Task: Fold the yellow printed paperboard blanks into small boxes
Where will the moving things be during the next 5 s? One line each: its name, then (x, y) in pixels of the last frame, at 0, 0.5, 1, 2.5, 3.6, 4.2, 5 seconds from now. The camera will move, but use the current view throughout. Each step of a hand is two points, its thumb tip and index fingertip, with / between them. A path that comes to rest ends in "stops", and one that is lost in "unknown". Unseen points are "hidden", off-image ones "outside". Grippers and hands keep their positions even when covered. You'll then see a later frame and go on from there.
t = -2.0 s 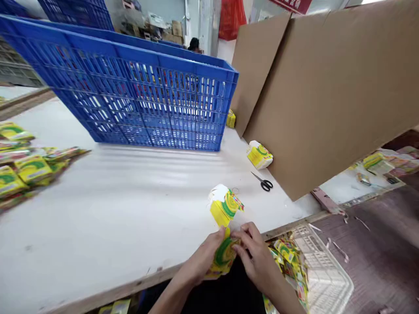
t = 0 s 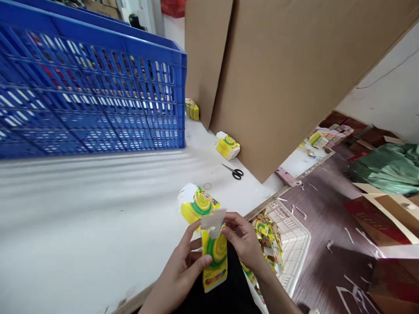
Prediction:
yellow printed paperboard box blank: (215, 251) (214, 251) (221, 257) (209, 216) (199, 244) (193, 253) (206, 239)
left hand: (212, 250)/(204, 219) (216, 250)/(215, 225) (221, 251)/(219, 223) (191, 235)/(190, 220) (191, 251)/(205, 223) (193, 241)/(206, 230) (198, 246)/(193, 215)
right hand: (225, 229)/(219, 215) (219, 236)/(217, 224) (227, 229)/(224, 228) (222, 214)/(224, 216) (211, 233)/(212, 228) (207, 240)/(199, 234) (215, 234)/(218, 213)

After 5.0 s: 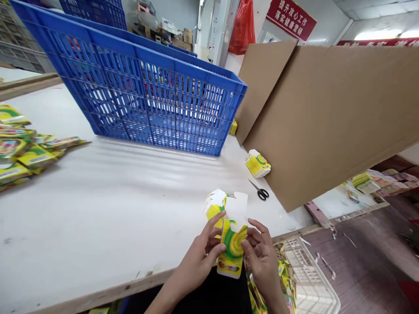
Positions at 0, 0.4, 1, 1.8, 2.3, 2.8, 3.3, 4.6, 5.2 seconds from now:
yellow printed paperboard box blank: (233, 241) (234, 269) (233, 254) (265, 259) hidden hidden hidden hidden hidden
yellow printed paperboard box blank: (226, 206) (226, 206) (226, 206) (226, 206) (230, 211) (232, 212) (226, 239) (214, 257) (218, 248)
left hand: (227, 243)/(225, 215) (233, 267)/(231, 237) (232, 254)/(237, 231) (241, 252)/(245, 230) (225, 244)/(236, 227) (225, 237)/(228, 223) (223, 241)/(233, 222) (226, 247)/(237, 244) (225, 234)/(232, 229)
right hand: (244, 239)/(247, 221) (243, 245)/(241, 248) (239, 244)/(239, 230) (272, 241)/(269, 240) (238, 217)/(239, 212) (245, 218)/(246, 216) (235, 241)/(234, 239) (230, 253)/(236, 249) (229, 247)/(233, 227)

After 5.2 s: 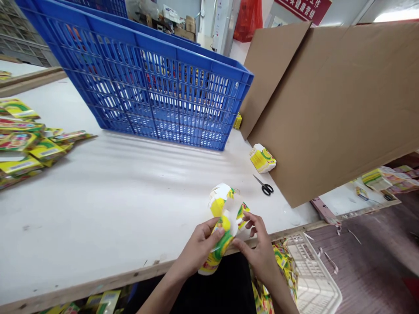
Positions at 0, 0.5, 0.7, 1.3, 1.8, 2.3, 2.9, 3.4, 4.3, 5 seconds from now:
yellow printed paperboard box blank: (221, 242) (232, 231) (235, 238) (239, 253) (238, 247) (238, 258) (269, 285) hidden hidden hidden
yellow printed paperboard box blank: (232, 204) (232, 204) (232, 204) (232, 204) (232, 204) (232, 204) (232, 204) (239, 205) (226, 241) (220, 243)
left hand: (229, 228)/(235, 223) (228, 232)/(223, 211) (230, 238)/(227, 211) (237, 256)/(234, 221) (236, 246)/(243, 226) (240, 252)/(243, 227) (237, 238)/(241, 218) (230, 231)/(232, 222) (227, 242)/(241, 239) (227, 235)/(237, 232)
right hand: (232, 240)/(236, 221) (236, 237)/(238, 233) (244, 240)/(251, 216) (250, 236)/(246, 225) (242, 240)/(242, 226) (253, 234)/(248, 233) (274, 236)/(275, 235) (252, 212)/(253, 211) (239, 236)/(240, 220) (238, 240)/(238, 222)

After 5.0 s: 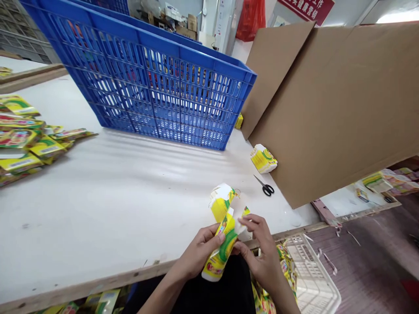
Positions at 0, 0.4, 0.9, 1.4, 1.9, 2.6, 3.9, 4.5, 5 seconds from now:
yellow printed paperboard box blank: (223, 244) (236, 230) (236, 247) (240, 286) (240, 281) (241, 258) hidden hidden hidden
yellow printed paperboard box blank: hidden hidden hidden (232, 205) (232, 205) (232, 205) (234, 207) (234, 225) (229, 239)
left hand: (228, 236)/(238, 232) (230, 231)/(228, 219) (231, 246)/(232, 218) (238, 278)/(235, 252) (239, 274)/(234, 251) (235, 254)/(244, 235) (230, 238)/(238, 223) (232, 232)/(231, 210) (228, 233)/(236, 220)
right hand: (239, 241)/(239, 222) (238, 237)/(236, 242) (248, 245)/(247, 224) (250, 250)/(242, 258) (250, 249)/(250, 260) (246, 250)/(244, 230) (245, 213)/(247, 208) (243, 228)/(243, 224) (237, 239)/(237, 233)

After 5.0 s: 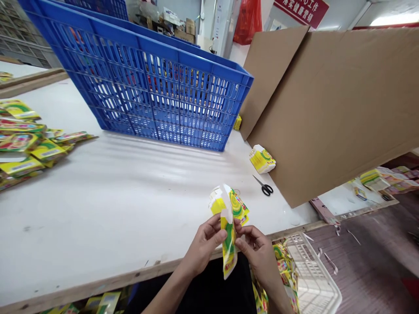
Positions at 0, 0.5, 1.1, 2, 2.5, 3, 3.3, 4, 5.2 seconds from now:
yellow printed paperboard box blank: (228, 237) (221, 242) (220, 245) (229, 242) (238, 237) (239, 258) (238, 255) (239, 248) (267, 262)
left hand: (227, 231)/(236, 219) (222, 232)/(236, 223) (228, 241)/(240, 228) (232, 229)/(236, 220) (232, 240)/(231, 212) (239, 258)/(234, 225) (239, 252)/(241, 226) (237, 247)/(242, 221) (242, 239)/(249, 230)
right hand: (237, 237)/(237, 232) (234, 238)/(231, 228) (235, 240)/(233, 237) (233, 237)/(230, 237) (247, 236)/(252, 217) (251, 235)/(247, 235) (257, 237)/(244, 231) (242, 238)/(241, 224) (266, 241)/(263, 241)

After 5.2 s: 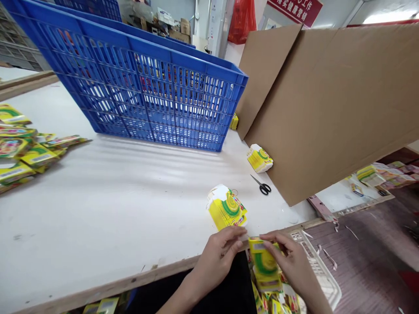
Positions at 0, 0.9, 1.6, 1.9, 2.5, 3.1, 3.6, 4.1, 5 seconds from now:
yellow printed paperboard box blank: (229, 207) (239, 212) (224, 244) (218, 254) (219, 248) (223, 244) (225, 241) (228, 234) (226, 234)
left hand: (239, 240)/(246, 231) (223, 222)/(221, 212) (227, 241)/(238, 226) (225, 238)/(239, 248) (231, 246)/(242, 241) (229, 238)/(237, 233) (232, 234)/(234, 219) (231, 240)/(235, 224) (223, 228)/(227, 227)
right hand: (264, 241)/(261, 241) (248, 218)/(249, 214) (241, 232)/(239, 231) (235, 239)/(231, 227) (234, 242)/(232, 246) (240, 239)/(239, 222) (231, 240)/(231, 228) (231, 237)/(227, 248) (231, 235)/(229, 236)

